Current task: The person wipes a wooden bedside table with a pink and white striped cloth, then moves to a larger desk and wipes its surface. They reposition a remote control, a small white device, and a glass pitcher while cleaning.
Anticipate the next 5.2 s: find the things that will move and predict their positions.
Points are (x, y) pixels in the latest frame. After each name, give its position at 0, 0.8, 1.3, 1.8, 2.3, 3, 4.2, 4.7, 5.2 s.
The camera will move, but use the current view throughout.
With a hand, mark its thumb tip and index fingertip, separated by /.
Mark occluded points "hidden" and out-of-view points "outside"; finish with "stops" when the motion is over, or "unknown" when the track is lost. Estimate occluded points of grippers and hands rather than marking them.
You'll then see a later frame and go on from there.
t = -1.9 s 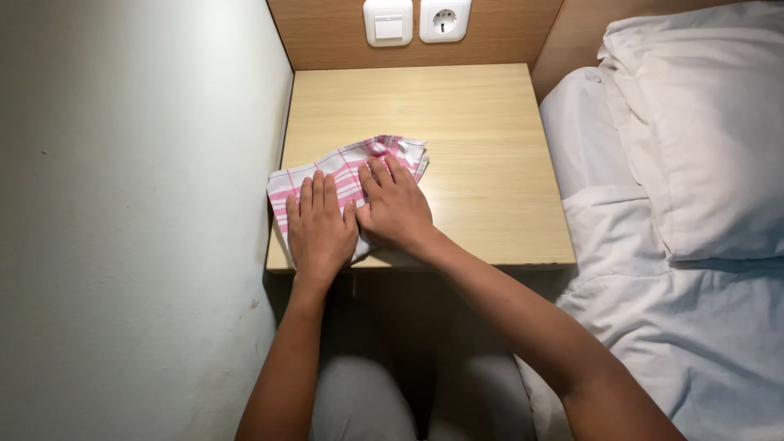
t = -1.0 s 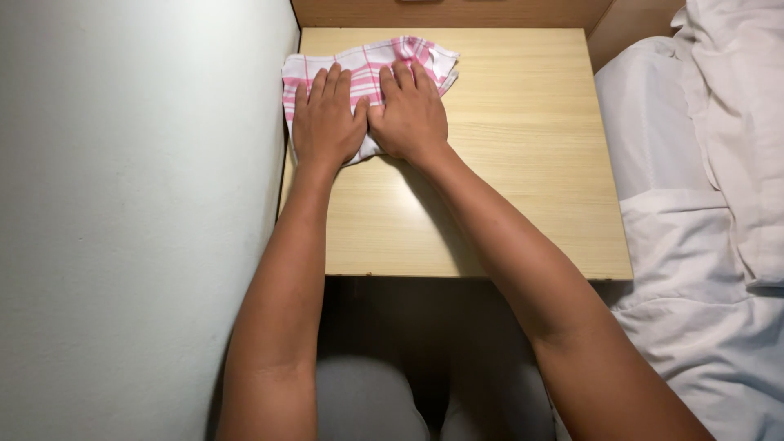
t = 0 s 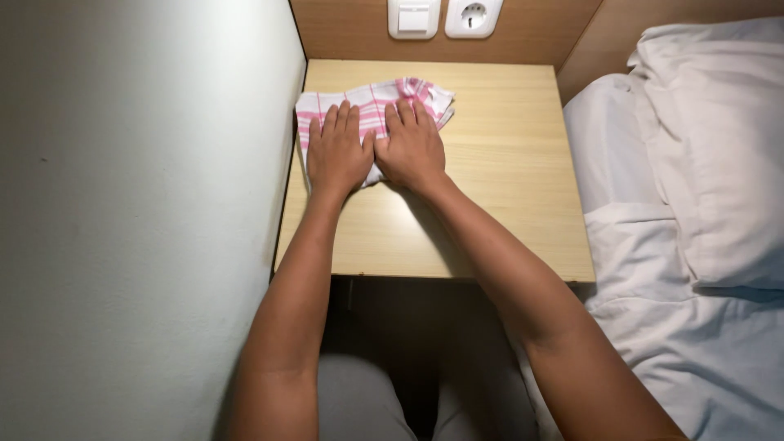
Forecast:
pink and white striped cloth: (370, 127) (410, 146) (428, 109) (433, 93) (448, 119) (477, 123) (496, 100) (499, 129) (504, 124)
left hand: (372, 132)/(353, 105) (412, 149)/(393, 119) (428, 113)/(412, 86) (434, 92)/(419, 71) (445, 123)/(431, 97) (474, 123)/(460, 96) (493, 100)/(480, 76) (495, 133)/(482, 106) (501, 123)/(487, 97)
right hand: (378, 135)/(390, 104) (421, 158)/(431, 124) (437, 120)/(451, 89) (443, 98)/(457, 71) (456, 127)/(471, 96) (488, 132)/(501, 102) (506, 107)/(520, 79) (508, 140)/(522, 109) (515, 132)/(527, 103)

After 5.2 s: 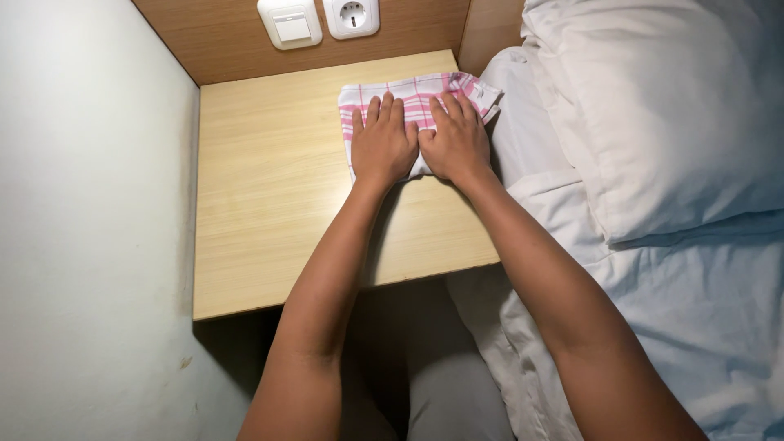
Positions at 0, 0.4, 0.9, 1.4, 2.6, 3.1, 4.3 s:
pink and white striped cloth: (416, 123) (419, 98) (426, 117) (428, 153) (418, 122) (425, 164) (425, 135)
left hand: (412, 123)/(395, 98) (415, 98)/(401, 76) (418, 116)/(403, 90) (426, 157)/(409, 128) (417, 124)/(400, 98) (424, 170)/(407, 140) (423, 136)/(406, 109)
right hand: (428, 129)/(435, 97) (431, 104)/(439, 74) (435, 124)/(445, 92) (440, 163)/(447, 128) (429, 129)/(436, 97) (436, 175)/(443, 139) (437, 143)/(443, 109)

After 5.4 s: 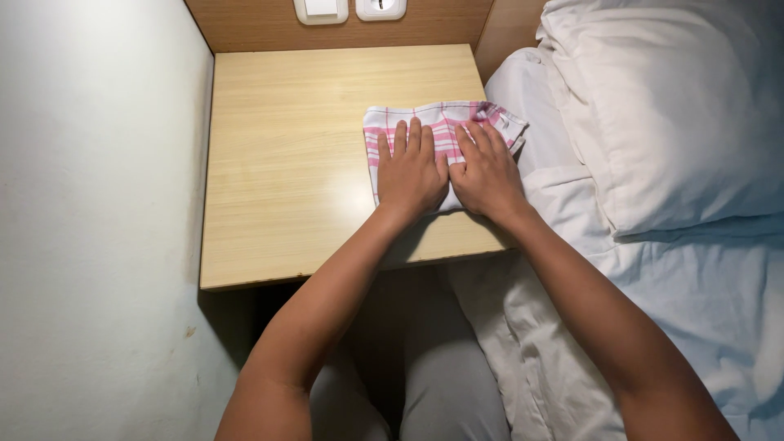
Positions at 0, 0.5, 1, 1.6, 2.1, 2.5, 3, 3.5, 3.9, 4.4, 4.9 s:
pink and white striped cloth: (442, 153) (439, 119) (438, 104) (437, 140) (429, 141) (433, 114) (436, 104) (431, 144) (430, 182) (430, 179) (430, 139)
left hand: (443, 155)/(424, 124) (438, 120)/(419, 94) (436, 103)/(419, 79) (435, 143)/(416, 115) (428, 143)/(410, 114) (432, 115)/(415, 91) (432, 104)/(416, 78) (430, 152)/(411, 122) (429, 185)/(409, 152) (431, 182)/(412, 150) (430, 139)/(413, 114)
right hand: (458, 163)/(461, 127) (453, 125)/(457, 95) (451, 109)/(456, 81) (450, 149)/(455, 117) (444, 146)/(445, 114) (445, 119)/(450, 88) (449, 107)/(453, 77) (445, 152)/(449, 118) (446, 187)/(444, 153) (447, 187)/(447, 150) (443, 144)/(447, 113)

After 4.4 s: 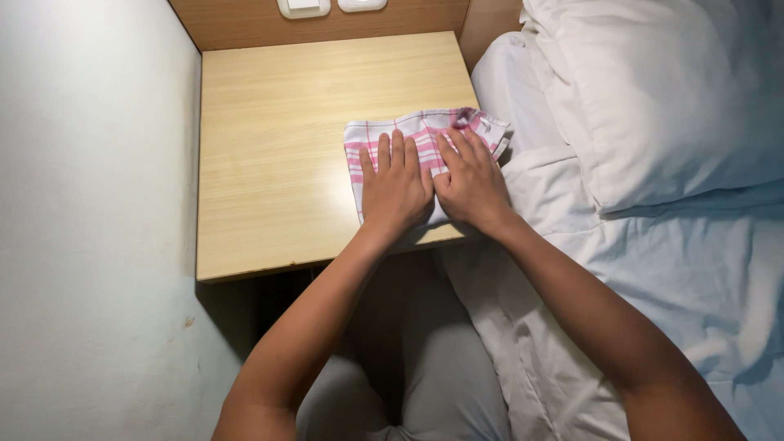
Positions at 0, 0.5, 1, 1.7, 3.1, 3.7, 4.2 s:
pink and white striped cloth: (425, 165) (423, 125) (422, 107) (422, 146) (402, 89) (400, 76) (401, 81)
left hand: (426, 169)/(406, 137) (424, 126)/(406, 101) (421, 107)/(405, 81) (419, 150)/(402, 120) (403, 88)/(386, 64) (401, 76)/(384, 53) (402, 79)/(385, 58)
right hand: (442, 173)/(441, 135) (437, 130)/(440, 98) (435, 111)/(441, 80) (436, 157)/(439, 122) (415, 92)/(419, 63) (413, 80)/(418, 52) (417, 86)/(420, 57)

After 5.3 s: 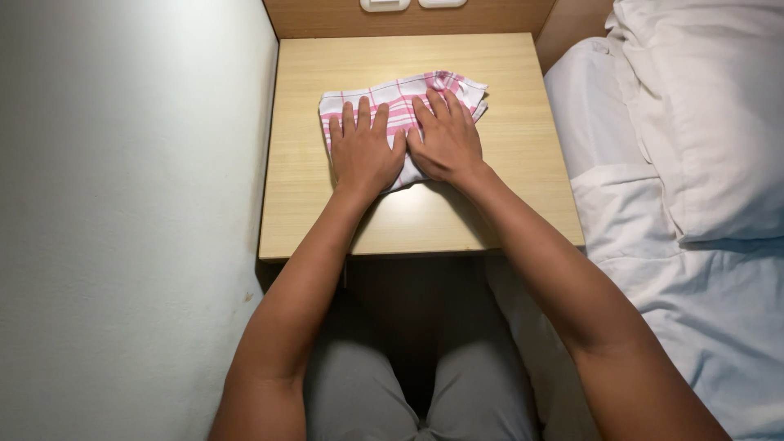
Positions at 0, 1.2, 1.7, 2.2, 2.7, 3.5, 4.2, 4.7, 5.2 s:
pink and white striped cloth: (401, 127) (413, 123) (415, 101) (408, 94) (411, 99) (402, 85) (397, 101) (393, 88) (381, 86)
left hand: (400, 132)/(381, 102) (413, 125)/(396, 96) (415, 103)/(399, 77) (410, 95)/(390, 69) (409, 98)/(391, 72) (402, 91)/(383, 65) (394, 103)/(375, 76) (390, 92)/(375, 66) unknown
right hand: (412, 131)/(418, 97) (424, 129)/(432, 96) (426, 106)/(433, 74) (421, 95)/(424, 62) (421, 102)/(429, 70) (414, 88)/(418, 57) (409, 103)/(417, 71) (401, 93)/(413, 63) (396, 84)/(399, 60)

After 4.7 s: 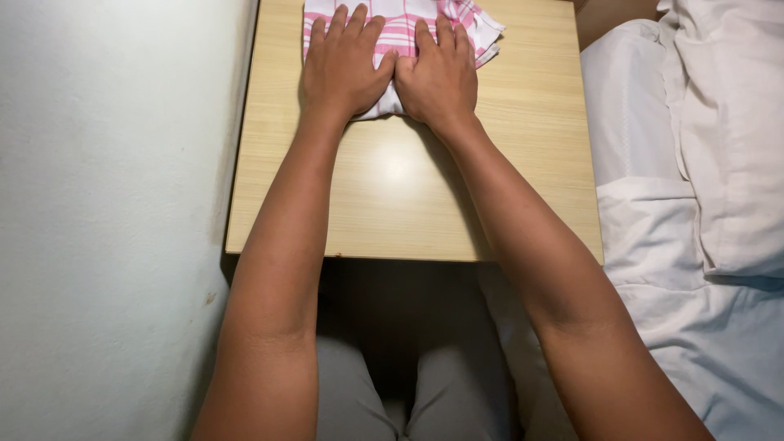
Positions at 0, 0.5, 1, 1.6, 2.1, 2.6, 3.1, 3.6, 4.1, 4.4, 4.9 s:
pink and white striped cloth: (396, 48) (382, 44) (372, 60) (387, 63) (379, 44) (364, 46) (373, 67) (362, 58) (338, 47) (334, 52) (367, 79)
right hand: (405, 56)/(423, 20) (400, 43)/(405, 13) (390, 63)/(394, 21) (396, 67)/(412, 29) (390, 45)/(398, 8) (384, 51)/(382, 10) (381, 73)/(396, 34) (373, 63)/(382, 22) (353, 43)/(349, 14) (346, 52)/(337, 10) (360, 85)/(388, 50)

